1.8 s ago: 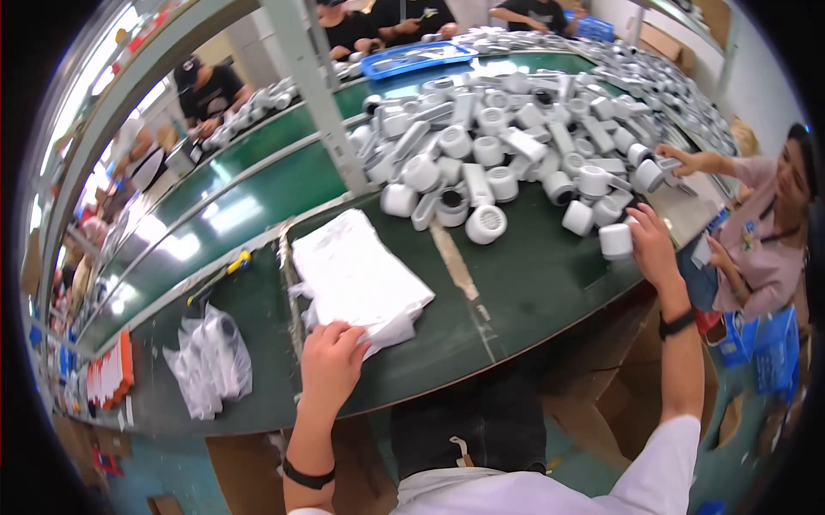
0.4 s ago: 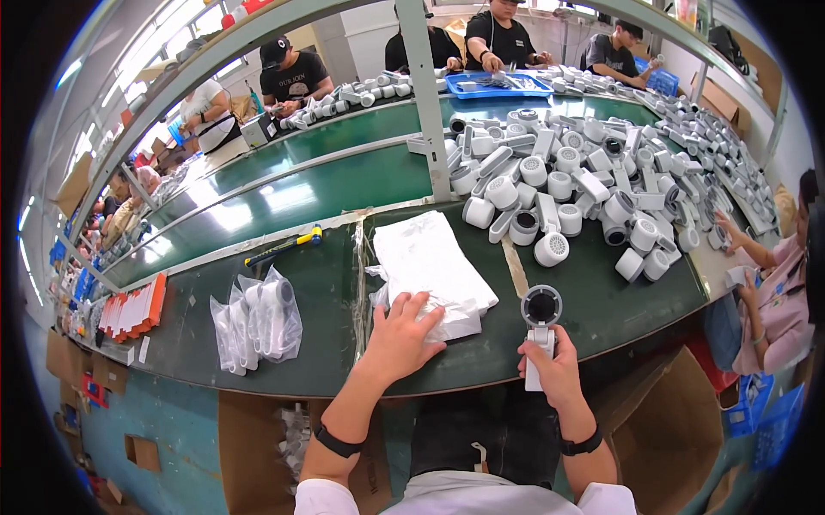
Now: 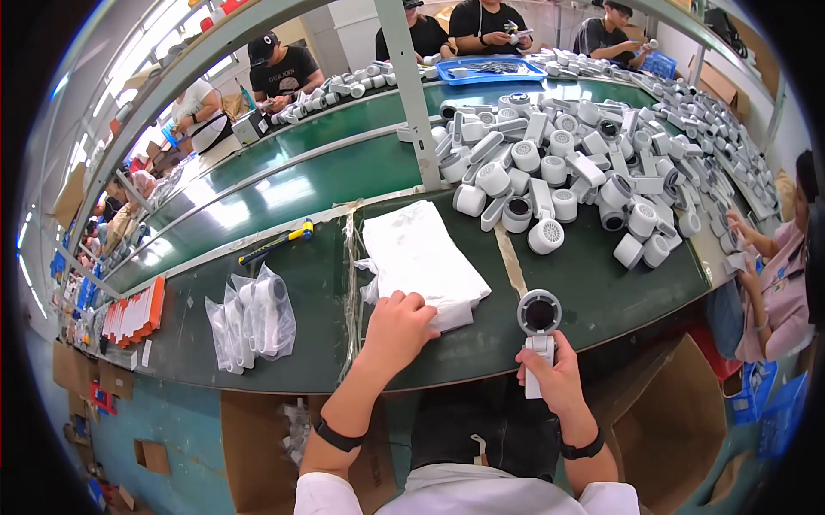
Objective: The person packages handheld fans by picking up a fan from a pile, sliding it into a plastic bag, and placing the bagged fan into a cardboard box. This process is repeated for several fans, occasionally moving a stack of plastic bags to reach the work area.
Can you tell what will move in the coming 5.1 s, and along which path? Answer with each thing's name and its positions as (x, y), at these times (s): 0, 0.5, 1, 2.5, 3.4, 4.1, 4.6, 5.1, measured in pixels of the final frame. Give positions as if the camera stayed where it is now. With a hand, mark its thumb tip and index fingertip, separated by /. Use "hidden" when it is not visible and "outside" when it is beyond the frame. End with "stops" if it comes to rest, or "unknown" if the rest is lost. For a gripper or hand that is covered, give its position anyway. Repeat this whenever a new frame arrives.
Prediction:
white handheld fan: (539, 332) (516, 354) (478, 371) (449, 297) (426, 289) (282, 307) (291, 310) (291, 310)
clear plastic bag: (423, 267) (422, 271) (422, 271) (449, 295) (432, 291) (285, 309) (294, 313) (294, 313)
left hand: (433, 333)/(432, 317) (423, 299)/(421, 296) (420, 295)/(415, 284) (459, 338)/(460, 330) (420, 332)/(429, 312) (290, 329)/(272, 322) (342, 338)/(316, 321) (418, 330)/(411, 331)
right hand: (524, 352)/(530, 339) (504, 375)/(507, 358) (481, 392)/(479, 370) (454, 324)/(477, 278) (475, 312)/(474, 304) (452, 351)/(454, 347) (466, 345)/(469, 339) (484, 349)/(481, 343)

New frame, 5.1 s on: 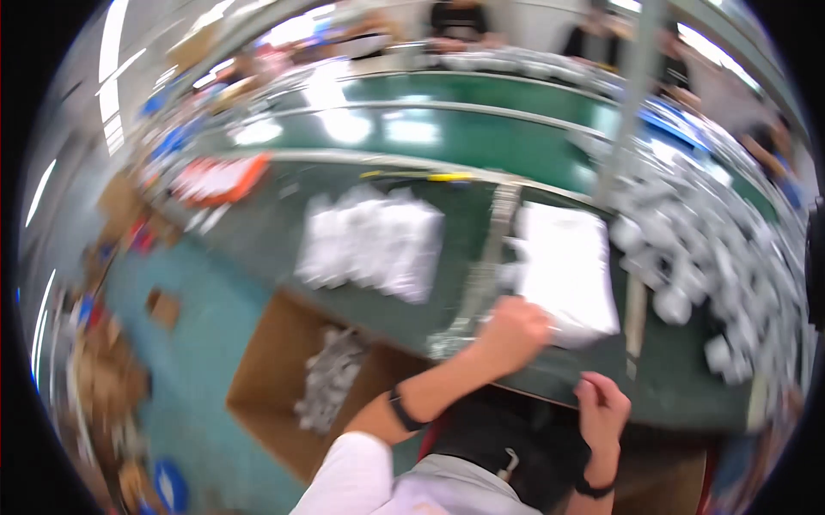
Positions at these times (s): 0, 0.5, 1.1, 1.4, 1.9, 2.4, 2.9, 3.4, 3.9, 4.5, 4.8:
white handheld fan: (674, 294) (674, 294) (670, 303) (669, 306) (631, 354) (544, 375) (565, 338) (554, 336) (550, 358) (562, 327) (554, 334)
left hand: (544, 336)/(538, 333) (554, 341)/(559, 327) (554, 331)/(557, 320) (553, 333)/(556, 322) (561, 320)/(562, 310) (564, 316)/(565, 304) (551, 312)/(558, 299) (563, 307)/(569, 301) (561, 290)/(563, 286) (555, 299)/(561, 297) (562, 302)/(566, 299)
right hand: (585, 383)/(585, 376) (706, 331)/(712, 327) (690, 289)/(676, 271) (687, 302)/(682, 275) (636, 389)/(639, 363) (554, 409)/(588, 361) (573, 373)/(585, 336) (569, 371)/(593, 325) (572, 388)/(600, 335) (578, 363)/(591, 318) (575, 363)/(583, 316)

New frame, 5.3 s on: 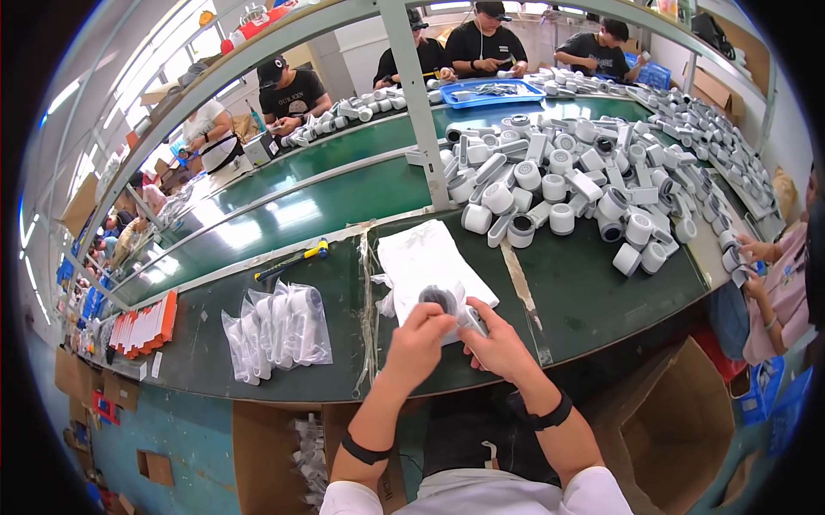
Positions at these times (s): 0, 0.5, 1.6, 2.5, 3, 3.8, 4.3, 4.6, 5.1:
white handheld fan: (450, 308) (468, 296) (408, 301) (330, 311) (331, 311) hidden hidden (349, 300) (351, 295)
clear plastic bag: (441, 300) (465, 293) (404, 304) (332, 313) (333, 315) hidden hidden (351, 303) (355, 297)
bunch of bagged fans: (284, 327) (284, 327) (284, 327) (284, 327) (294, 322) (288, 318) (309, 306) (312, 309) (316, 306)
left hand: (442, 325)/(450, 318) (462, 364)/(461, 346) (421, 332)/(420, 312) (332, 339)/(311, 325) (318, 337)/(281, 322) (297, 348)/(277, 329) (330, 334)/(303, 320) (335, 337)/(308, 324) (338, 329)/(315, 320)
right hand: (464, 333)/(466, 304) (471, 321)/(477, 292) (489, 358)/(488, 343) (456, 374)/(456, 363) (457, 375)/(458, 362) (440, 378)/(440, 368) (450, 375)/(450, 363) (455, 376)/(454, 366) (459, 369)/(459, 360)

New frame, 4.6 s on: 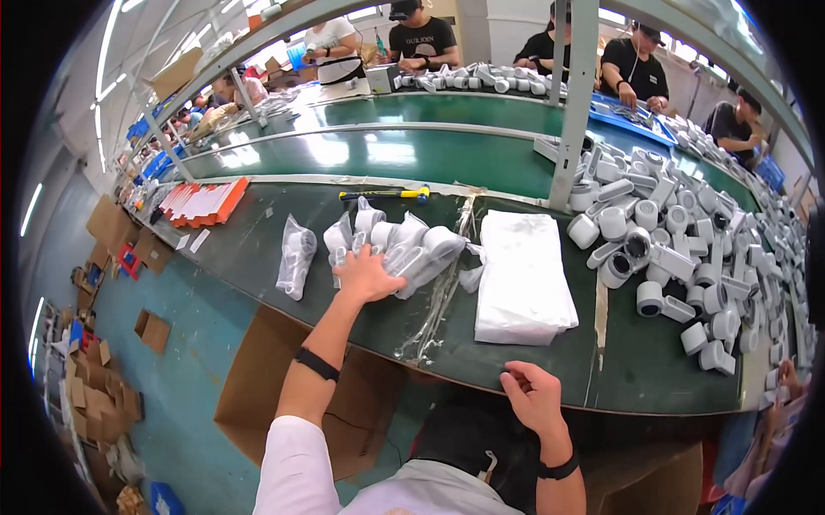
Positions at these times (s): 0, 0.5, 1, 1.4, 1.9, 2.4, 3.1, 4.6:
white handheld fan: (433, 255) (438, 251) (434, 252) (381, 256) hidden hidden hidden hidden
clear plastic bag: (434, 259) (441, 255) (437, 257) (391, 260) hidden hidden hidden hidden
bunch of bagged fans: (391, 248) (394, 247) (390, 246) (333, 254) (274, 368) (315, 378) hidden hidden
white handheld fan: hidden hidden hidden hidden hidden hidden (720, 347) (712, 376)
left hand: (402, 285)/(379, 260) (409, 279)/(387, 260) (402, 281)/(384, 261) (350, 304)/(320, 281) (292, 385)/(275, 390) (334, 373)/(324, 382) (342, 339)/(343, 336) (414, 309)/(414, 312)
right hand: (505, 376)/(509, 366) (512, 371)/(516, 362) (515, 370)/(518, 361) (521, 370)/(523, 362) (527, 374)/(529, 366) (524, 369)/(528, 368) (566, 376)/(565, 369) (709, 397)/(717, 370)

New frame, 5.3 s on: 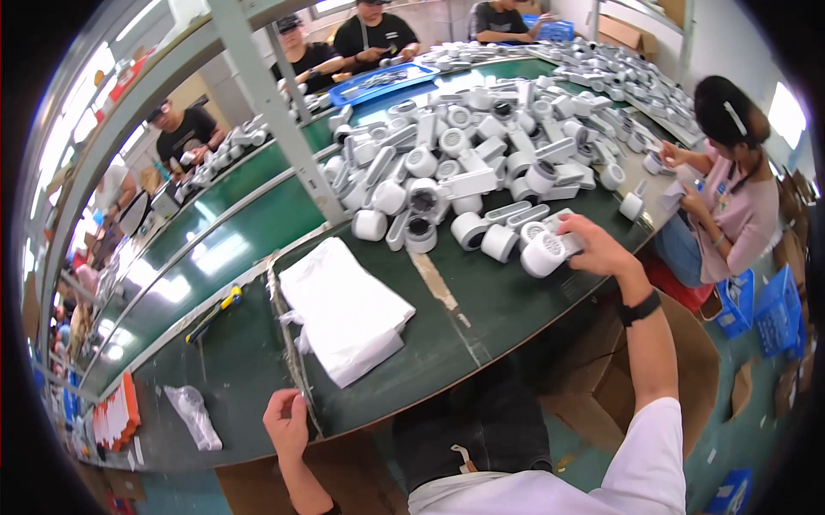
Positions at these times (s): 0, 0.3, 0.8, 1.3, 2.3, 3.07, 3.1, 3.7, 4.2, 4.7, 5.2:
white handheld fan: (550, 251) (545, 258) (482, 326) (390, 405) (363, 375) (359, 331) (361, 330) (383, 315) (380, 293) (368, 309) (326, 336)
clear plastic bag: hidden (342, 309) (345, 309) (345, 309) (343, 306) (340, 308) (342, 308) (366, 296) (378, 289) (364, 313) (338, 340)
left hand: (298, 396)/(296, 394) (365, 369)/(355, 358) (356, 347)/(351, 345) (350, 335)/(348, 330) (338, 330)/(341, 328) (356, 343)/(344, 325) (352, 341)/(340, 324) (362, 327)/(361, 320) (393, 356)/(393, 353) (400, 373)/(397, 363) (345, 365)/(346, 341)
right hand: (574, 262)/(561, 233) (556, 291)/(544, 265) (479, 347)/(477, 337) (424, 413)/(419, 349) (393, 380)/(371, 333) (380, 349)/(381, 305) (380, 348)/(382, 305) (394, 322)/(391, 296) (386, 325)/(395, 293) (378, 340)/(393, 304) (376, 338)/(372, 322)

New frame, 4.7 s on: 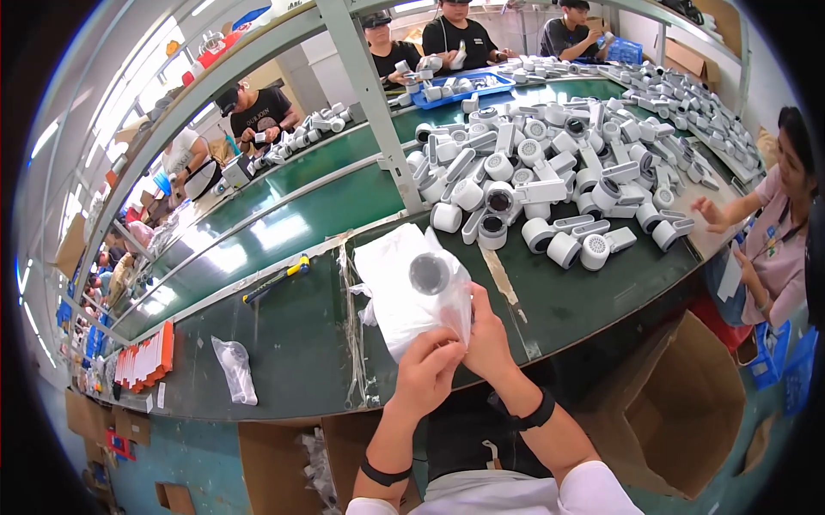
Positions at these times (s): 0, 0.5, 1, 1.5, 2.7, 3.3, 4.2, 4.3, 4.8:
fan in a plastic bag: (235, 370) (235, 370) (235, 370) (235, 370) (232, 365) (227, 381) (244, 350) (243, 346) (245, 355)
white handheld fan: (438, 290) (395, 308) (322, 316) (260, 355) (258, 353) (257, 362) (266, 349) stops
clear plastic bag: (433, 294) (403, 315) (325, 321) (261, 355) (258, 353) (257, 362) (269, 353) stops
left hand: (458, 353)/(458, 342) (406, 339)/(410, 318) (331, 357)/(323, 342) (270, 373)/(254, 376) (258, 385)/(244, 378) (260, 393)/(240, 386) (267, 376)/(245, 360) (273, 372)/(249, 352) (426, 361)/(417, 346)
right hand: (442, 320)/(461, 289) (441, 318)/(439, 303) (432, 369)/(430, 356) (451, 365)/(453, 361) unknown

